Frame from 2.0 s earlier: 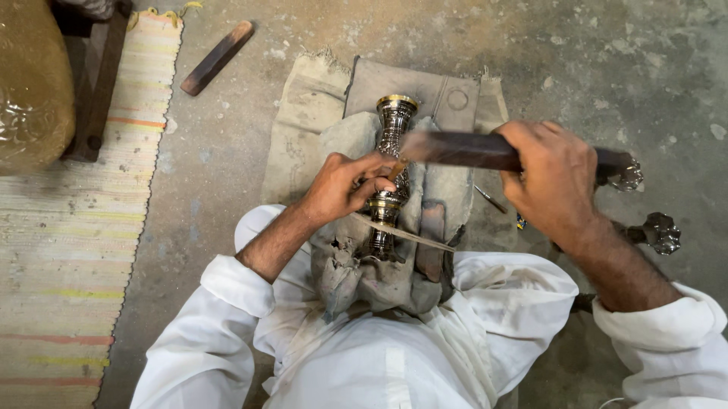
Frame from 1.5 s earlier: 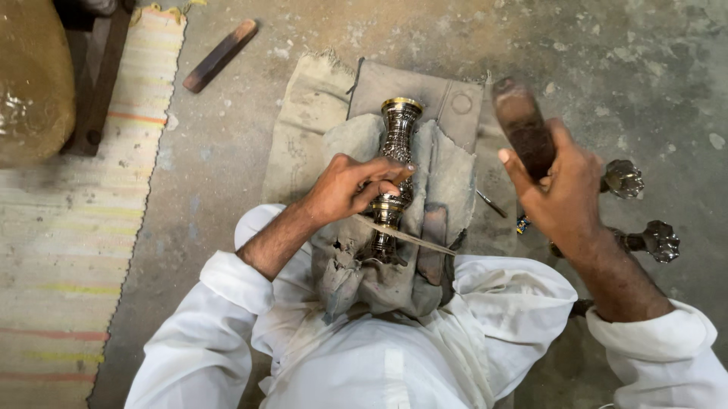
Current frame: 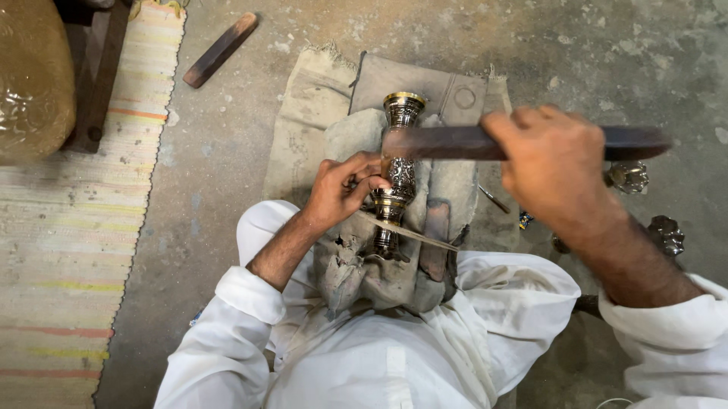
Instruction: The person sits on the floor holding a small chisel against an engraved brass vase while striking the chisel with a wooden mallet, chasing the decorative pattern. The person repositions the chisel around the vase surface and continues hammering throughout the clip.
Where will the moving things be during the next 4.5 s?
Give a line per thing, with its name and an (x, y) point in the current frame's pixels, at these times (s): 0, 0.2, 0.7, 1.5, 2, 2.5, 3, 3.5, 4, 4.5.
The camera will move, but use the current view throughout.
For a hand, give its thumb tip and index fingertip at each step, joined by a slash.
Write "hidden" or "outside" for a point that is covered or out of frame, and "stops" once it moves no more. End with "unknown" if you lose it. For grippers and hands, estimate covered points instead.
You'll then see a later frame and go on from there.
dark wooden mallet stick: (526, 143) (528, 136) (525, 132) (525, 143) (523, 124) (500, 204) (477, 252) (502, 179) (514, 163) (500, 175)
small wooden-handled chisel: (383, 168) (381, 170) (381, 172) (381, 174) (384, 167) (359, 150) (429, 162) stops
left hand: (381, 181)/(383, 157) (380, 180)/(384, 158) (376, 180)/(384, 158) (370, 178)/(383, 161) (383, 178)/(388, 154) (366, 163)/(363, 142) (426, 182)/(431, 156) (421, 184)/(425, 154) stops
right hand: (506, 148)/(494, 125) (507, 139)/(492, 120) (504, 144)/(489, 121) (507, 150)/(496, 132) (502, 129)/(492, 104) (471, 219)/(481, 217) (458, 258)/(455, 243) (493, 200)/(503, 175) (498, 189)/(507, 169) (496, 196)/(508, 177)

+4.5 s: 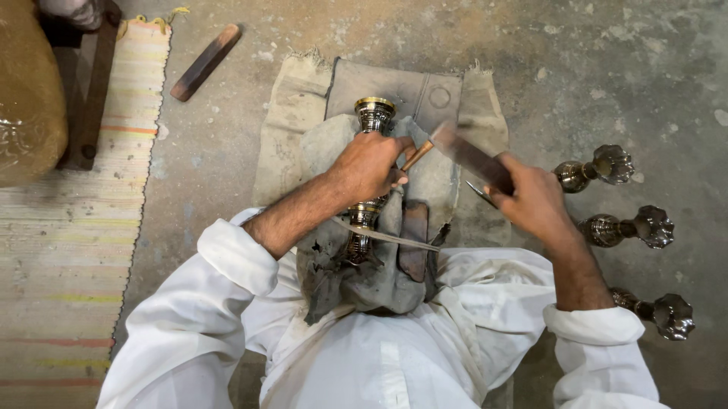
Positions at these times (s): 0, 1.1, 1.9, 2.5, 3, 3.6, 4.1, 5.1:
dark wooden mallet stick: (489, 170) (488, 170) (504, 150) (500, 152) (501, 144) (497, 143) (503, 131) (495, 141)
small wooden-handled chisel: (412, 161) (410, 162) (408, 159) (405, 157) (402, 157) (397, 158) (394, 157) (385, 157)
left hand: (407, 183)/(409, 156) (403, 183)/(409, 157) (401, 181)/(404, 158) (400, 179)/(402, 157) (399, 178)/(403, 152) (392, 180)/(393, 157) (389, 177)/(393, 156) (383, 178)/(387, 153)
right hand: (487, 192)/(497, 172) (487, 190)/(498, 172) (486, 175)/(499, 156) (487, 174)/(502, 156) (487, 169)/(505, 151) (488, 166)/(503, 148) (490, 157)/(507, 140) (488, 156)/(481, 126)

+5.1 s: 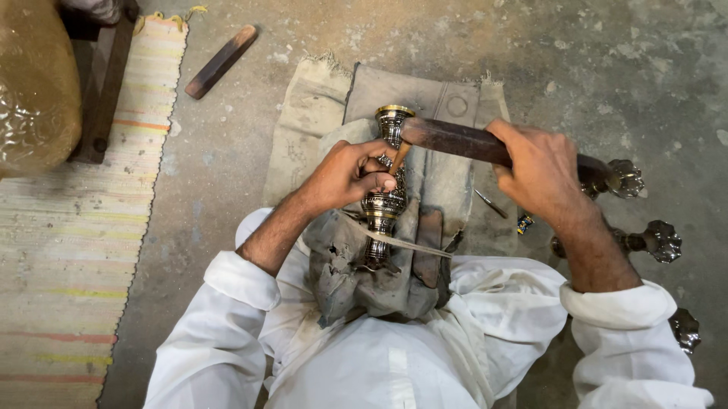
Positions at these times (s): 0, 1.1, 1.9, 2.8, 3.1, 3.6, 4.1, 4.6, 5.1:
dark wooden mallet stick: (506, 151) (504, 134) (490, 109) (483, 92) (492, 105) (484, 215) (466, 249) (468, 257) (467, 263)
small wooden-handled chisel: (397, 162) (387, 163) (381, 164) (373, 165) (372, 165) (422, 269) (442, 258) (441, 257) (362, 187)
left hand: (395, 183)/(400, 159) (385, 178)/(393, 156) (380, 174)/(389, 156) (380, 175)/(386, 157) (380, 175)/(383, 158) (416, 276)/(423, 261) (418, 272)/(436, 251) (415, 274)/(434, 251) (367, 204)/(367, 182)
right hand: (498, 165)/(493, 136) (496, 146)/(486, 119) (487, 131)/(484, 102) (478, 111)/(464, 80) (486, 128)/(459, 99) (463, 235)/(469, 220) (444, 255)/(448, 240) (443, 257)/(447, 252) (443, 265)/(451, 257)

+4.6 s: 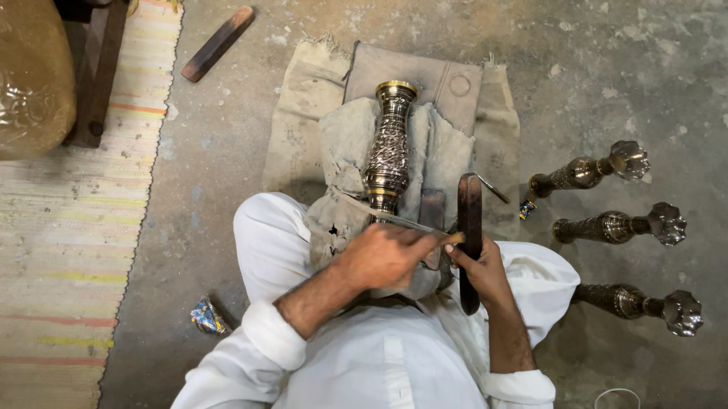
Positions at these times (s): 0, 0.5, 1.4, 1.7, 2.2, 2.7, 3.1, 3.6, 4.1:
dark wooden mallet stick: (469, 243) (468, 250) (472, 240) (515, 213) (514, 191) (529, 188) (530, 183) (519, 181) (529, 182)
small wooden-handled chisel: (441, 242) (362, 171) (419, 172) (422, 175) (421, 175) (419, 175) (415, 176) (414, 171) (407, 171)
left hand: (416, 259)/(435, 236) (367, 188)/(367, 166) (415, 187)/(422, 163) (415, 187)/(423, 166) (417, 187)/(419, 166) (413, 188)/(415, 169) (410, 187)/(414, 167) (406, 183)/(407, 166) (402, 184)/(402, 167)
right hand: (443, 243)/(448, 238) (443, 252)/(451, 243) (450, 250)/(456, 239) (491, 217)/(508, 202) (515, 202)/(526, 178) (516, 204)/(524, 180) (519, 196)/(534, 175) (520, 197)/(528, 170) (520, 185)/(524, 163)

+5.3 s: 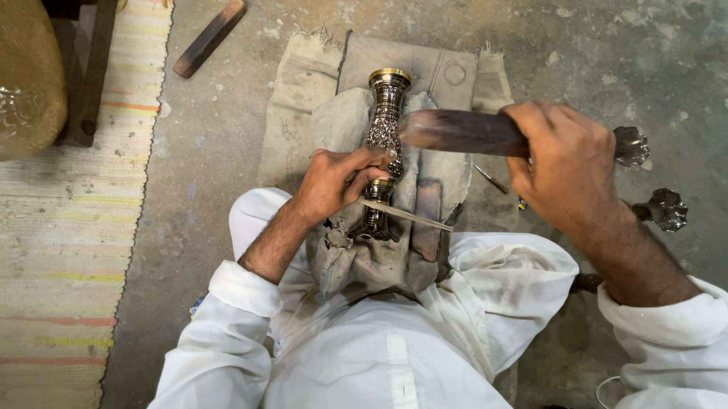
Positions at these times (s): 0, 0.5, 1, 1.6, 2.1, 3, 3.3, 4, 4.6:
dark wooden mallet stick: (512, 136) (529, 130) (527, 121) (531, 111) (506, 150) (514, 146) (521, 146) (535, 140) (533, 138)
small wooden-handled chisel: (381, 162) (371, 161) (366, 161) (366, 162) (330, 136) (405, 149) (405, 150) stops
left hand: (380, 173)/(386, 154) (373, 171)/(374, 153) (370, 169)/(373, 155) (364, 165)/(372, 151) (344, 149)/(336, 130) (401, 166)/(404, 139) (403, 166)/(404, 140) (396, 164)/(405, 145) (402, 168)/(405, 149)
right hand: (512, 145)/(503, 122) (497, 129)/(485, 110) (498, 123)/(484, 105) (492, 115)/(474, 96) (500, 173)/(503, 145) (515, 155)/(518, 132) (514, 156)/(515, 125) (512, 150)/(529, 133) (516, 153)/(537, 130)

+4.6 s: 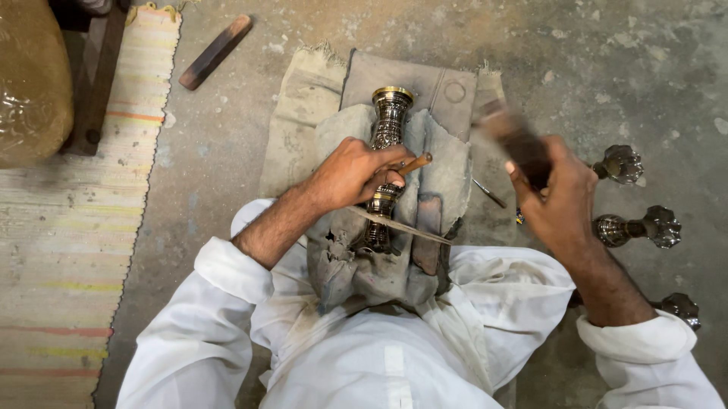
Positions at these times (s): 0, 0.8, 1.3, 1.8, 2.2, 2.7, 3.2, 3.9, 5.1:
dark wooden mallet stick: (530, 155) (547, 171) (527, 152) (527, 149) (525, 138) (537, 156) (541, 153) (465, 211) (498, 202)
small wooden-handled chisel: (409, 167) (403, 155) (396, 162) (396, 166) (399, 166) (397, 170) (396, 165) (343, 164) (415, 169)
left hand: (402, 182)/(405, 163) (405, 175)/(407, 144) (388, 175)/(393, 152) (387, 177)/(398, 152) (378, 173)/(398, 154) (378, 175)/(400, 159) (389, 174)/(398, 149) (356, 176)/(349, 162) (410, 185)/(414, 161)
right hand: (514, 168)/(534, 146) (525, 185)/(517, 156) (508, 152)/(513, 133) (513, 155)/(506, 131) (519, 159)/(516, 135) (518, 161)/(516, 136) (532, 158)/(529, 132) (436, 233)/(454, 208) (476, 218)/(488, 199)

